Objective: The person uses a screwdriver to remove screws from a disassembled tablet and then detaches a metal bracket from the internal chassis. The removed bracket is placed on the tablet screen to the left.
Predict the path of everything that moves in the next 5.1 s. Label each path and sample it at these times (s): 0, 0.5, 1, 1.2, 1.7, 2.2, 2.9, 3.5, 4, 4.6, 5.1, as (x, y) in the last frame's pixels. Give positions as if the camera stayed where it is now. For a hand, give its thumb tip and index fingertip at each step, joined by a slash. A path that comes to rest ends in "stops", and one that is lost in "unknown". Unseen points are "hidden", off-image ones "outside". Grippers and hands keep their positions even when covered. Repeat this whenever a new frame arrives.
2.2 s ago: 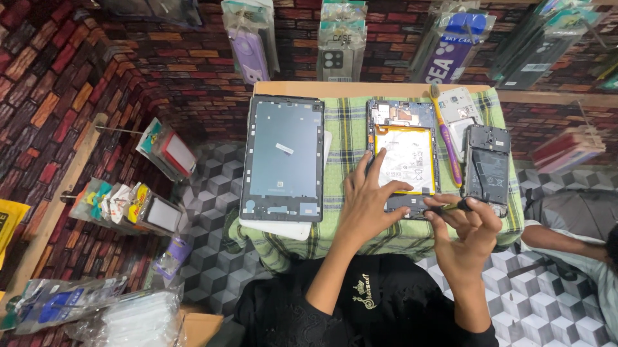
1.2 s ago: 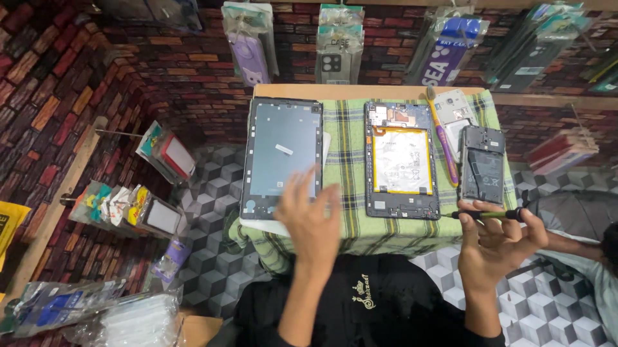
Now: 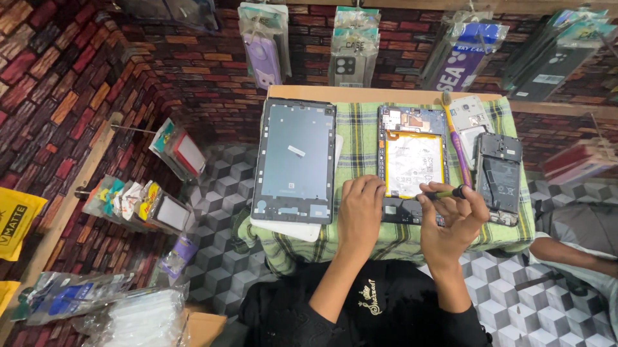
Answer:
left hand: (383, 188)/(380, 183) (384, 189)/(383, 184) (386, 189)/(385, 184) (387, 188)/(384, 184) (386, 188)/(384, 185) (386, 189)/(383, 185) (406, 202)/(384, 185) (403, 199)/(385, 185) (396, 193)/(395, 190) (405, 203)/(402, 200) (342, 191)/(338, 187)
right hand: (422, 197)/(463, 188) (427, 198)/(465, 190) (429, 195)/(463, 177) (438, 197)/(469, 176) (427, 194)/(463, 180) (429, 199)/(464, 180) (432, 195)/(465, 178) (430, 193)/(462, 174) (431, 191)/(467, 175) (438, 196)/(483, 186) (425, 204)/(468, 189)

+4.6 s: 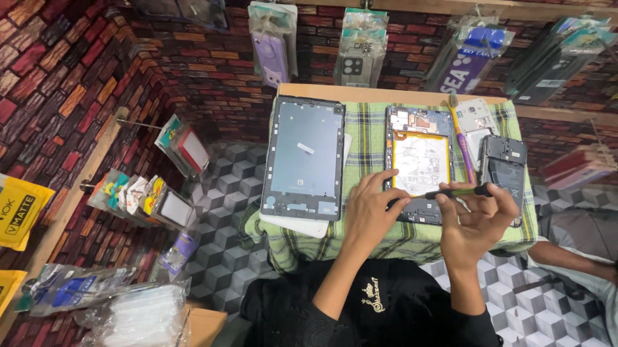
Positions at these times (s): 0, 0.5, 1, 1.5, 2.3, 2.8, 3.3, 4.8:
green and black screwdriver: (456, 192) (443, 196) (421, 204) (428, 205) (421, 205) (416, 203) (415, 201) (414, 197)
left hand: (408, 203)/(405, 200) (346, 190)/(343, 186) (318, 188)/(318, 182) (380, 195)/(385, 182) (374, 200)/(379, 185) (390, 185)/(390, 173) (391, 185)/(390, 175) (385, 180)/(388, 174)
right hand: (441, 196)/(486, 187) (428, 204)/(472, 190) (410, 210)/(441, 195) (414, 210)/(451, 198) (408, 211)/(440, 196) (407, 214)/(437, 195) (410, 211)/(433, 192) (409, 205)/(430, 184)

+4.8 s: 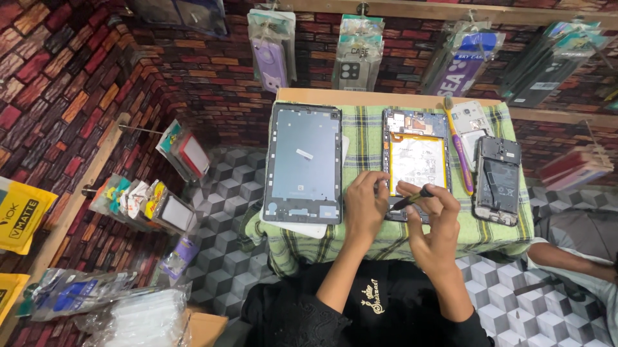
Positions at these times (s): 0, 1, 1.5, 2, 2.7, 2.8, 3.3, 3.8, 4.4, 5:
green and black screwdriver: (412, 199) (457, 194) (469, 198) (488, 215) (466, 270) (465, 271) (442, 257) (447, 231) (451, 192) (449, 195)
black tablet bracket: (406, 211) (406, 211) (406, 211) (406, 211) (406, 211) (406, 211) (423, 211) (413, 193) (322, 178) (329, 175)
left hand: (384, 182)/(387, 176) (404, 193)/(408, 183) (413, 204)/(413, 195) (409, 201)/(409, 195) (406, 197)/(400, 193) (406, 198)/(400, 195) (410, 202)/(403, 200) (404, 192)/(398, 191) (317, 171)/(312, 167) (315, 183)/(320, 176)
right hand: (408, 207)/(428, 185) (445, 200)/(490, 192) (456, 202)/(506, 199) (472, 219)/(537, 224) (461, 260)/(463, 256) (457, 261)/(461, 257) (435, 254)/(439, 250) (437, 228)/(439, 224) (446, 193)/(446, 188) (440, 196)/(441, 189)

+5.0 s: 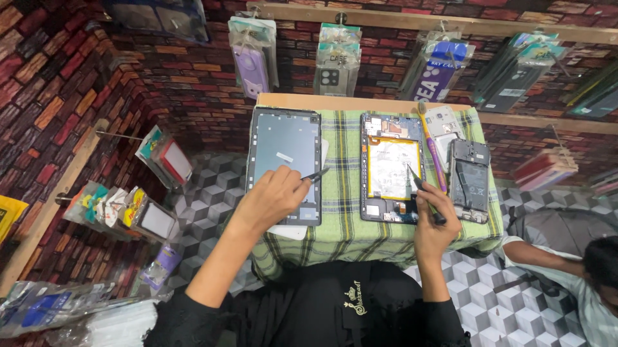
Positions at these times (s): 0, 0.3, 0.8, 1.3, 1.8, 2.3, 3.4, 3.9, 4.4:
green and black screwdriver: (427, 197) (426, 198) (434, 201) (442, 194) (438, 195) (440, 195) (444, 198) (453, 188) (441, 124)
black tablet bracket: (310, 178) (300, 179) (281, 153) (291, 147) stops
small blue circuit board: (400, 218) (400, 218) (400, 218) (413, 217) (415, 218) (415, 219) hidden (277, 150) (277, 150)
left hand: (297, 187)/(302, 180) (287, 194)/(299, 182) (273, 173)/(298, 148) (396, 215)/(398, 214) (394, 212)/(396, 213) (400, 223)/(401, 215) (293, 152)/(296, 131) (379, 139)/(383, 123) (375, 147)/(372, 131)
right hand: (419, 197)/(420, 191) (418, 199)/(419, 192) (430, 200)/(430, 188) (441, 192)/(437, 184) (437, 193)/(433, 185) (440, 194)/(435, 185) (443, 195)/(441, 186) (448, 184)/(487, 179) (436, 128)/(464, 114)

